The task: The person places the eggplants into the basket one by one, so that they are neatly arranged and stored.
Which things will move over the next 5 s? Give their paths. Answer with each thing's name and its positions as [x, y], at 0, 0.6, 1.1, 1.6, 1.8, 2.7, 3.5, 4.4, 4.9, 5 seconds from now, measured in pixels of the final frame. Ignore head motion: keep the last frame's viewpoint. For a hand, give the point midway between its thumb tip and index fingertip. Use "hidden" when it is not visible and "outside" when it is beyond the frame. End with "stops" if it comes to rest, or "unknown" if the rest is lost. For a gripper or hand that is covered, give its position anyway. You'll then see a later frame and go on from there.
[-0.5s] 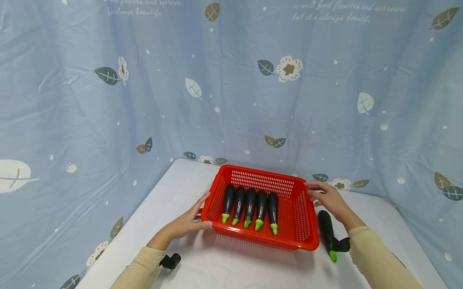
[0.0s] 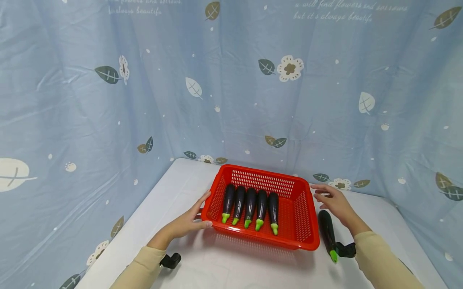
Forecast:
dark purple eggplant with green stem: [328, 234] [328, 234] [328, 234] [328, 234] [328, 234] [338, 236] [337, 234] [339, 227] [337, 222] [335, 222]
right hand: [314, 191] [323, 200] [326, 209] [325, 216] [325, 218] [336, 220] [336, 218] [338, 211] [336, 207] [335, 206]

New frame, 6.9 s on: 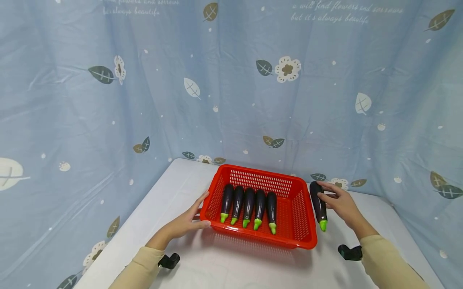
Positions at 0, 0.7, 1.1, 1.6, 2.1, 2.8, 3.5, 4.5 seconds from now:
dark purple eggplant with green stem: [318, 205] [310, 199] [304, 196] [294, 194] [287, 199] [283, 205] [283, 209] [284, 217]
right hand: [319, 189] [309, 183] [303, 180] [293, 179] [285, 185] [280, 191] [280, 196] [280, 201]

